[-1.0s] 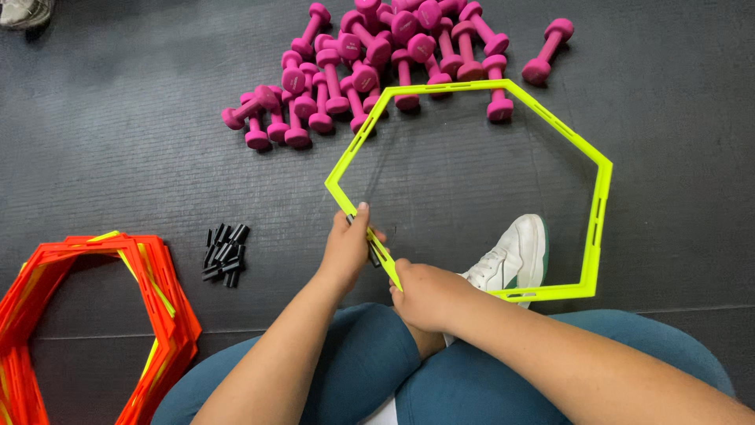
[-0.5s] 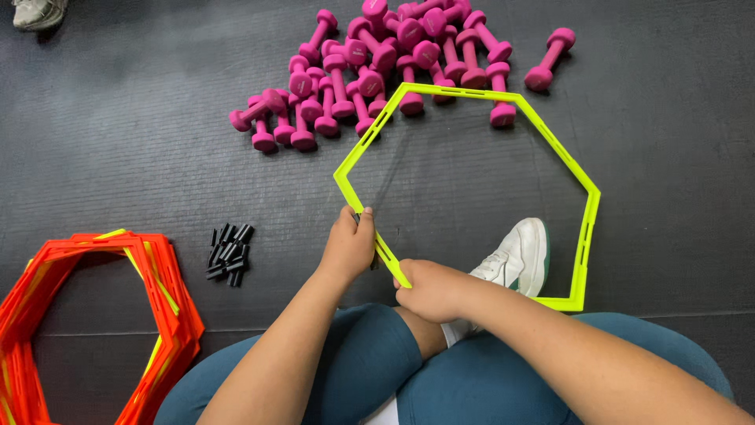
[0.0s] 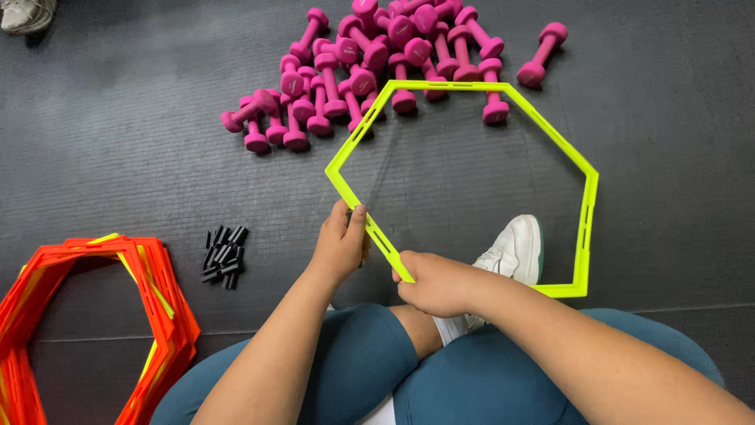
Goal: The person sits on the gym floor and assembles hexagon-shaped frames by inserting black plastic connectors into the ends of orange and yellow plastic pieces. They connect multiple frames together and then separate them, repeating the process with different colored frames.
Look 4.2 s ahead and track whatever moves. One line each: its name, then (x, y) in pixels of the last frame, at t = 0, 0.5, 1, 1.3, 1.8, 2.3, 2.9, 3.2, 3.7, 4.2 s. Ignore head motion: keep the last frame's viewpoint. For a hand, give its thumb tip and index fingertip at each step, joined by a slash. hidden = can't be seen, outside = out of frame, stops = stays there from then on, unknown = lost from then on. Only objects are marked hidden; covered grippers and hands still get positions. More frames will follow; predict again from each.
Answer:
yellow hexagon frame: (465, 189) (459, 181) (459, 190) (458, 197) (487, 133) (215, 143) (54, 346) (59, 368) (59, 361) (59, 361)
black plastic connector: (354, 231) (352, 227) (363, 236) (271, 225) (253, 245) (253, 245) (253, 245) (253, 245) (256, 247) hidden
left hand: (362, 207)/(365, 223) (366, 229)/(351, 221) (364, 256)/(351, 242) (276, 234)/(269, 234) (316, 161)/(344, 159) (38, 301)/(71, 300) outside outside outside (240, 282)/(199, 274)
right hand: (403, 281)/(404, 285) (395, 273)/(398, 272) (391, 281)/(397, 273) (399, 279)/(402, 276) (390, 283)/(405, 268) (401, 175)/(447, 116) (162, 287)/(178, 267) (157, 324)/(164, 303) (267, 266)/(271, 247) (205, 278)/(192, 250)

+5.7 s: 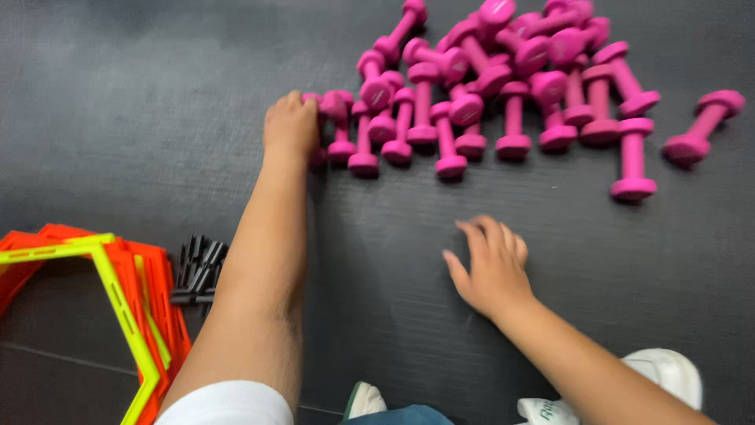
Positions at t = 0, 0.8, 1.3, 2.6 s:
pink dumbbell: (314, 106) (305, 236) (307, 228) (331, 231)
pink dumbbell: hidden (306, 133) (298, 151) (366, 239)
left hand: (312, 114)/(310, 111) (326, 256)/(302, 228) (336, 261)/(323, 244) (343, 272)/(335, 246)
right hand: (447, 259)/(461, 227) (309, 181)/(294, 146) (300, 207)/(284, 184) (356, 283)/(353, 261)

